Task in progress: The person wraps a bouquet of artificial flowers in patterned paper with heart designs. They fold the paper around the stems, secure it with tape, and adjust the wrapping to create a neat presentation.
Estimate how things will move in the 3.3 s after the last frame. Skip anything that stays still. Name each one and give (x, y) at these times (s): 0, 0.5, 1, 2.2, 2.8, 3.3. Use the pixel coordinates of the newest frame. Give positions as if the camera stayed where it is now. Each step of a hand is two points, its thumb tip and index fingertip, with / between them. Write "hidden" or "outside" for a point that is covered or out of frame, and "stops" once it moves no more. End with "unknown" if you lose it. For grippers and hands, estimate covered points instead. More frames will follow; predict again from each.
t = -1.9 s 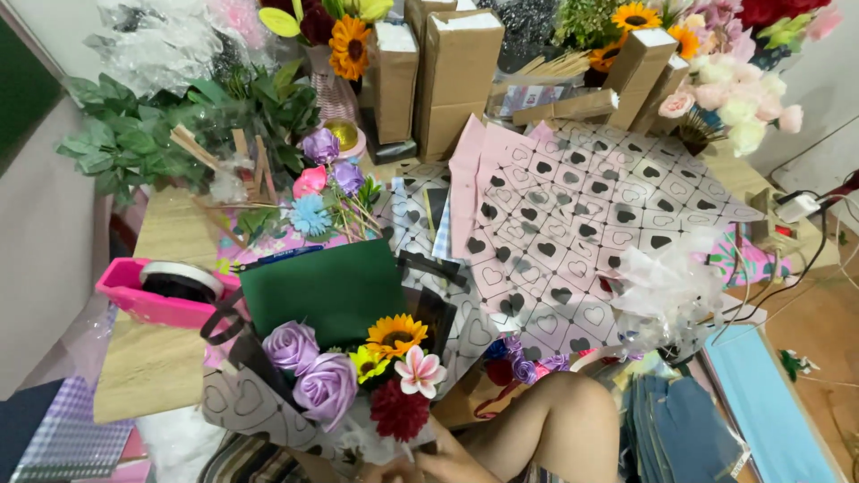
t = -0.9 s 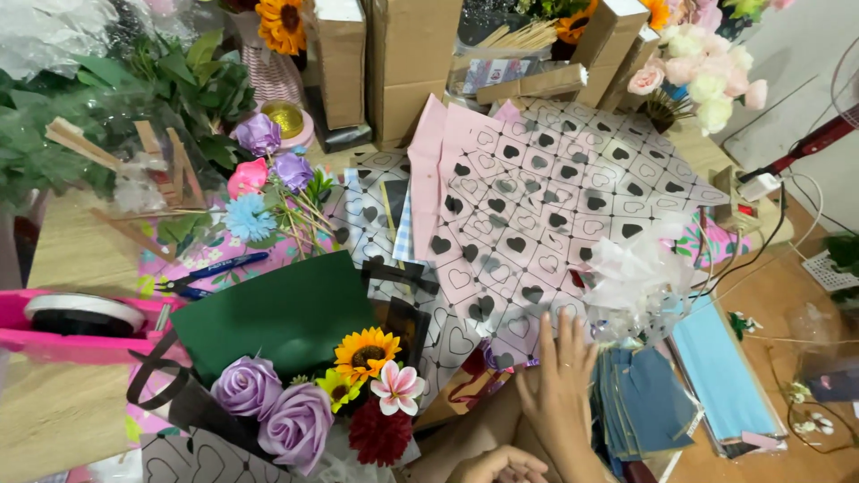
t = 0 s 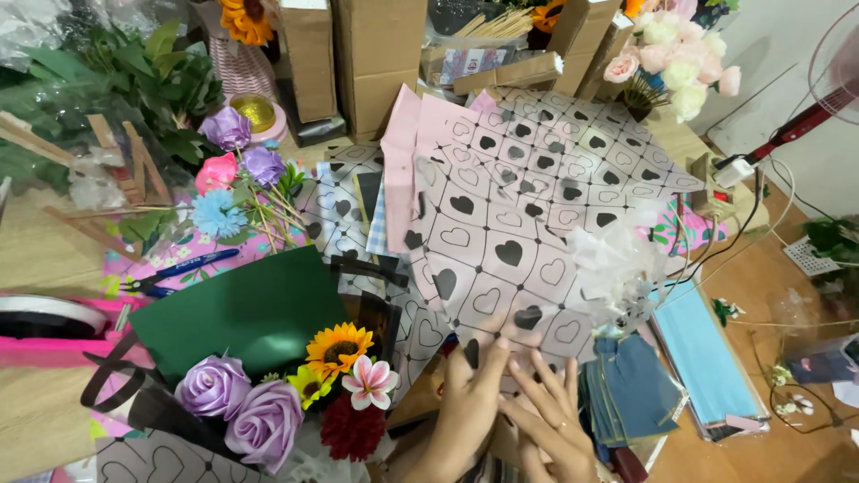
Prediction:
translucent heart-patterned wrapping sheet: (503, 262) (625, 288) (498, 305) (439, 330) (486, 316) (482, 313)
strip of clear tape: hidden hidden hidden (547, 377) (587, 375) (716, 374)
left hand: (505, 339)/(517, 325) (546, 355)/(514, 315) (577, 377)/(562, 328) (546, 381)/(531, 367) (535, 401)/(482, 424) (497, 384)/(468, 405)
right hand: (530, 420)/(496, 400) (616, 363)/(621, 338) (550, 399)/(561, 360) (560, 381)/(569, 394) (634, 345)/(638, 358) (731, 347)/(742, 345)

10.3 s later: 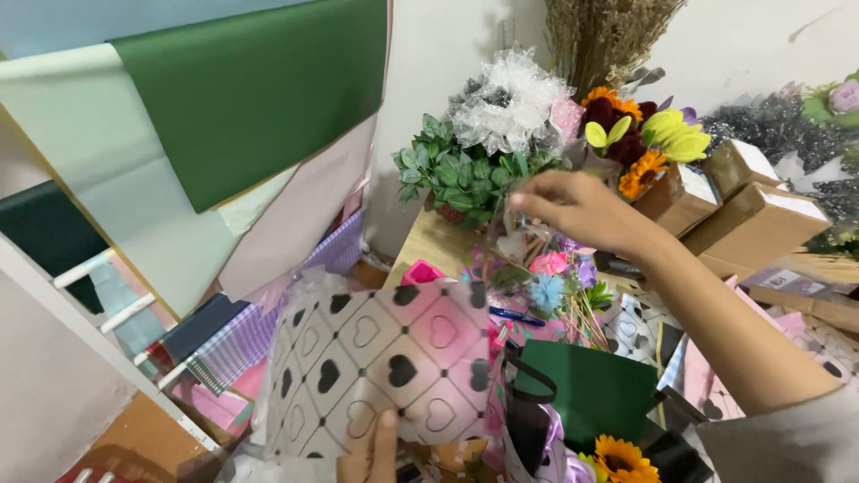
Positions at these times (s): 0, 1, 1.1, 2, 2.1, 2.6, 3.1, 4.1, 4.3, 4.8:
bouquet of artificial flowers with cardboard base: (580, 449) (580, 449) (580, 449) (580, 449) (580, 449) (580, 449) (580, 449) outside outside outside
translucent heart-patterned wrapping sheet: (383, 365) outside outside outside outside outside outside outside outside outside
left hand: (394, 431)/(388, 420) outside outside outside outside outside outside outside outside outside
right hand: (515, 202)/(511, 213) outside outside outside outside outside outside outside outside outside

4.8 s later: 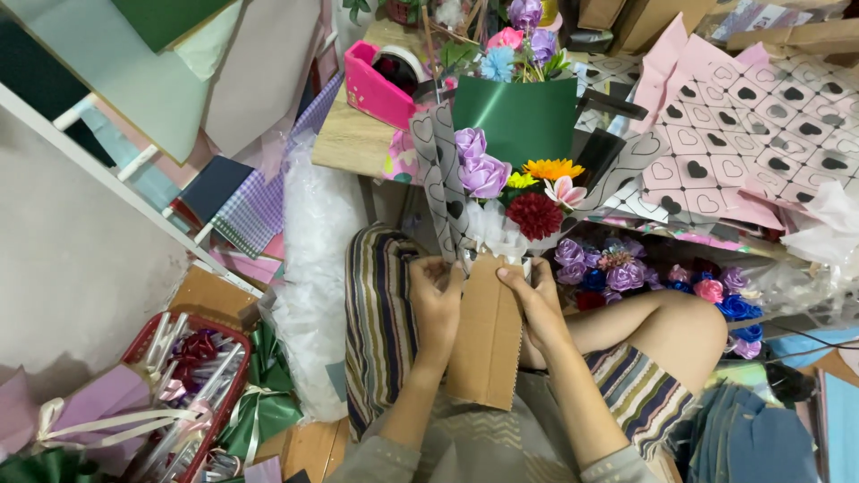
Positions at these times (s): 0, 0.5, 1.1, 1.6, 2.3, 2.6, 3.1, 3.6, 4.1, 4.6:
bouquet of artificial flowers with cardboard base: (510, 196) (508, 200) (511, 199) (513, 202) (512, 202) (511, 203) (515, 197) (468, 187) (527, 214) (597, 201)
translucent heart-patterned wrapping sheet: (438, 195) (435, 195) (426, 198) (434, 203) (424, 217) (425, 218) (416, 217) (358, 230) (422, 230) (559, 248)
left hand: (456, 262)/(440, 262) (478, 266)/(464, 263) (480, 269)/(471, 270) (476, 264)/(461, 260) (488, 253)/(453, 241) (492, 257)/(451, 235) (486, 257)/(445, 234) (443, 266)/(403, 242) (479, 280)/(441, 239) (501, 265)/(481, 230)
right hand: (496, 270)/(517, 259) (496, 272)/(515, 261) (494, 272)/(514, 261) (493, 272)/(513, 263) (497, 272)/(512, 262) (498, 273)/(511, 259) (605, 213)/(576, 224) (600, 210)/(596, 215) (624, 257)/(633, 249) (571, 318)/(633, 273)

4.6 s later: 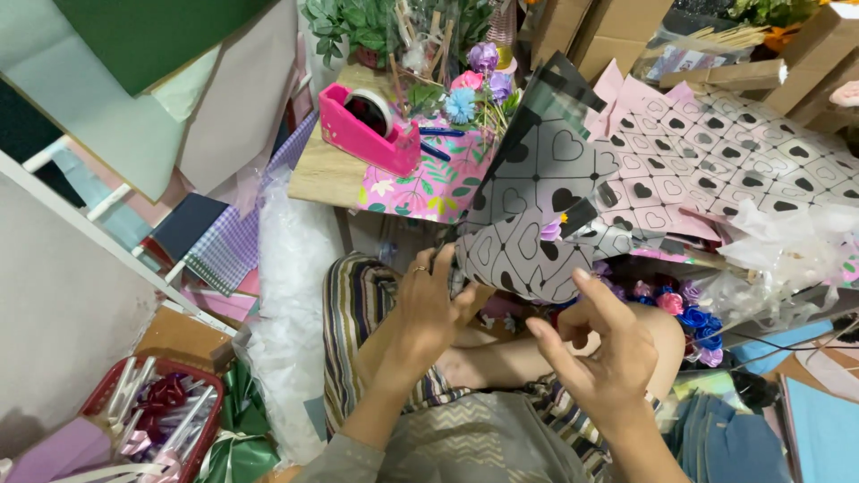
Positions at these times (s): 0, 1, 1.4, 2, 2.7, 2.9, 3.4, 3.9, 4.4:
bouquet of artificial flowers with cardboard base: (540, 208) (566, 281) (574, 298) (495, 234) (525, 246) (523, 247) (526, 250) (520, 249) (443, 220)
translucent heart-patterned wrapping sheet: (523, 262) (526, 254) (524, 254) (419, 224) (441, 224) (439, 225) (447, 228) (445, 232) (357, 216)
left hand: (472, 280)/(453, 249) (498, 320)/(478, 276) (498, 331)/(479, 287) (452, 301)/(421, 266) (469, 311)/(438, 282) (454, 306)/(445, 289) (463, 306)/(449, 298) (462, 308)/(447, 294) (407, 282)/(386, 268)
right hand: (535, 320)/(583, 274) (595, 229)/(599, 234) (582, 217)/(587, 221) (536, 366)/(538, 363) (500, 323)/(501, 309) (495, 323)/(495, 309) (501, 328)/(498, 312) (501, 330)/(493, 322) (459, 310)/(458, 293)

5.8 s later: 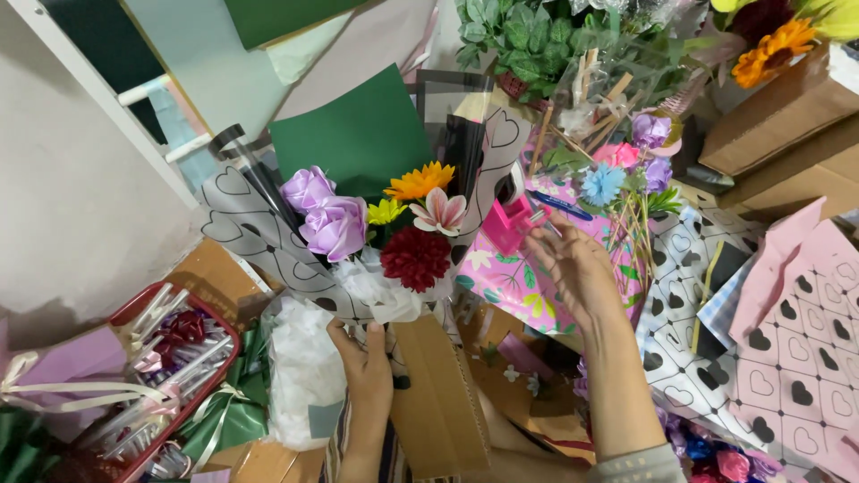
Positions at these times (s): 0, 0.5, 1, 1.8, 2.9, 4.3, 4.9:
bouquet of artificial flowers with cardboard base: (381, 241) (391, 242) (399, 246) (513, 317) (574, 423) (594, 421) (598, 422)
translucent heart-patterned wrapping sheet: (275, 248) (279, 243) (292, 254) (428, 304) (487, 385) (499, 379) (520, 383)
strip of clear tape: (537, 225) (535, 241) (540, 254) outside outside hidden hidden
left hand: (371, 325)/(356, 316) (376, 327)/(363, 317) (382, 331)/(369, 319) (455, 402)/(437, 371) outside/(462, 444) (504, 478)/(467, 422) (516, 482)/(477, 439)
right hand: (552, 249)/(546, 218) (540, 251)/(547, 259) (554, 261)/(558, 265) outside outside outside outside

